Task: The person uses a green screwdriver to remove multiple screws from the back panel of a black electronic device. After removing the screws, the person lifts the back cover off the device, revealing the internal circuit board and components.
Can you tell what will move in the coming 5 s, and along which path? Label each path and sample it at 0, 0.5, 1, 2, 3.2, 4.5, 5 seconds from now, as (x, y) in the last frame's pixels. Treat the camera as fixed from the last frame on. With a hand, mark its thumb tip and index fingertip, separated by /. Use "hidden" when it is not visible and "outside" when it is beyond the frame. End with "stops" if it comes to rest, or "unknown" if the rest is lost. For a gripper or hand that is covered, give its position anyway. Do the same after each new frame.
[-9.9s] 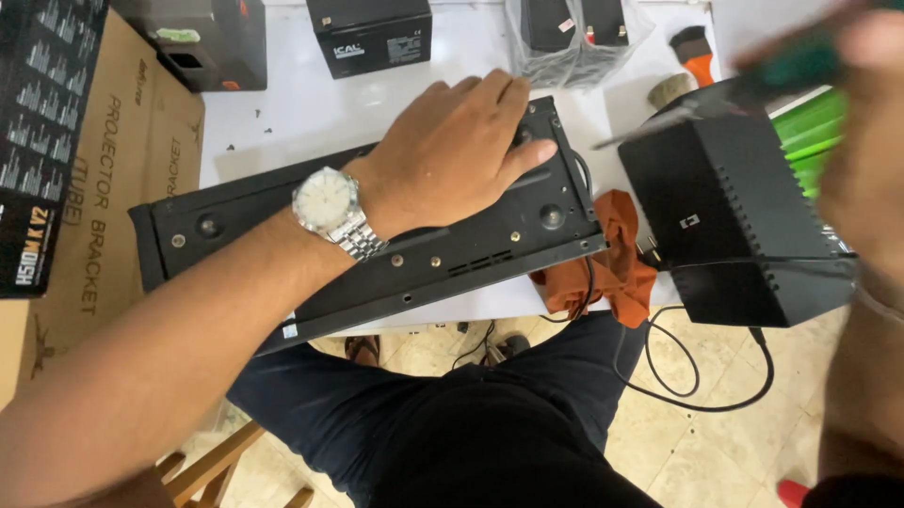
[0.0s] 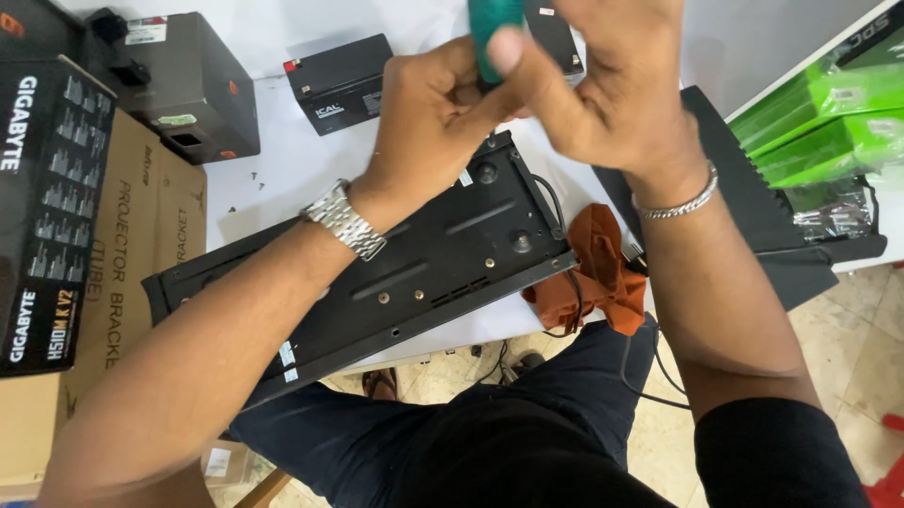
green-handled screwdriver: (493, 42) (505, 50) (544, 148) (578, 236) (498, 232) stops
black electronic device (UPS unit): (379, 271) (379, 271) (379, 271) (379, 271) (342, 248) (388, 266) (368, 264)
black metal device cover: (403, 337) (403, 337) (403, 337) (403, 337) (370, 323) (417, 333) (399, 332)
left hand: (533, 87)/(497, 107) (535, 87)/(501, 100) (495, 155)/(496, 138) (256, 209)/(254, 212) (223, 248)/(211, 207) (121, 388)/(156, 298) (244, 292)/(284, 237)
right hand: (506, 28)/(547, 48) (492, 15)/(529, 9) unknown

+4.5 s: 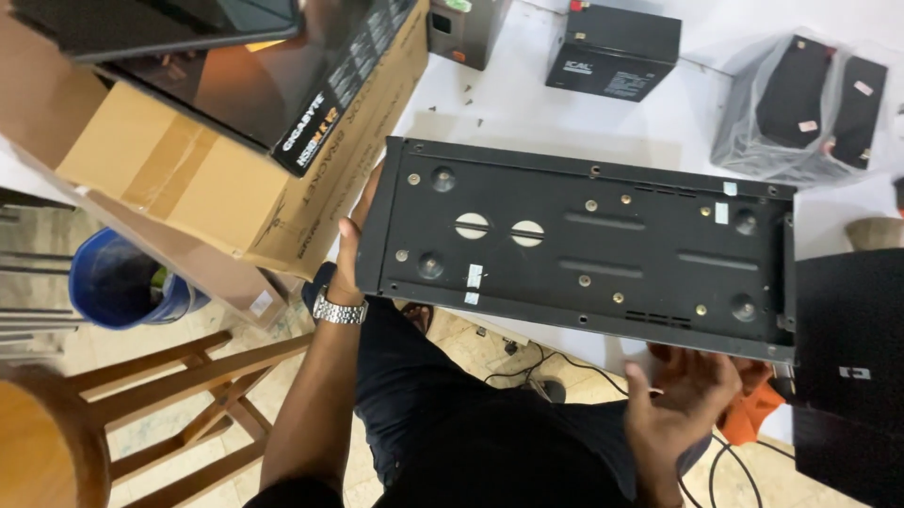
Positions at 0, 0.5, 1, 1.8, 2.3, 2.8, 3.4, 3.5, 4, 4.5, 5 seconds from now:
black electronic device (UPS unit): (582, 247) (544, 229) (516, 214) (586, 252) (575, 289) (605, 257) (626, 231) (626, 227) (604, 177) (583, 205) (579, 212)
black metal device cover: (579, 325) (539, 308) (504, 290) (584, 314) (579, 291) (608, 259) (636, 254) (637, 244) (617, 175) (598, 200) (603, 206)
left hand: (340, 222)/(387, 156) (455, 195)/(499, 163) (479, 228)/(509, 215) (437, 324)/(465, 287) (409, 269)/(436, 257) (394, 319)/(409, 274) (409, 236)/(410, 169) (426, 198)/(423, 159) (446, 190)/(442, 148) (434, 329)/(374, 189) (449, 323)/(367, 178)
right hand: (634, 368)/(714, 351) (642, 326)/(696, 305) (645, 323)/(714, 318) (730, 307)/(815, 276) (712, 288)/(784, 296) (750, 333)/(803, 282) (790, 214)/(816, 208) (783, 178)/(821, 188) (722, 124)/(800, 98) (576, 293)/(488, 156) (587, 291)/(489, 166)

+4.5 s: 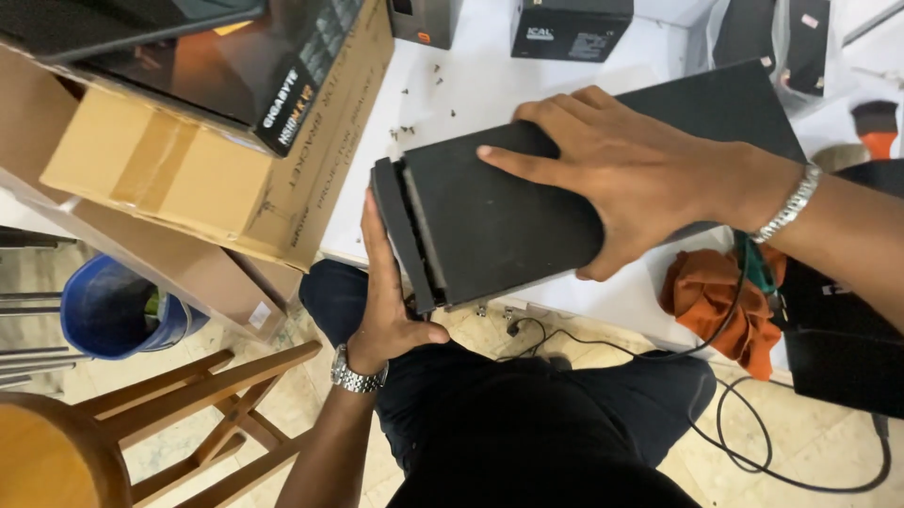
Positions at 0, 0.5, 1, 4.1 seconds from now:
black electronic device (UPS unit): (579, 190) (574, 201) (603, 197) (870, 471)
black metal device cover: (593, 183) (597, 192) (620, 179) outside
left hand: (445, 335)/(366, 200) (458, 326)/(357, 189) (507, 341)/(449, 174) outside
right hand: (582, 279)/(479, 152) (593, 276)/(481, 162) (605, 270)/(529, 156) unknown

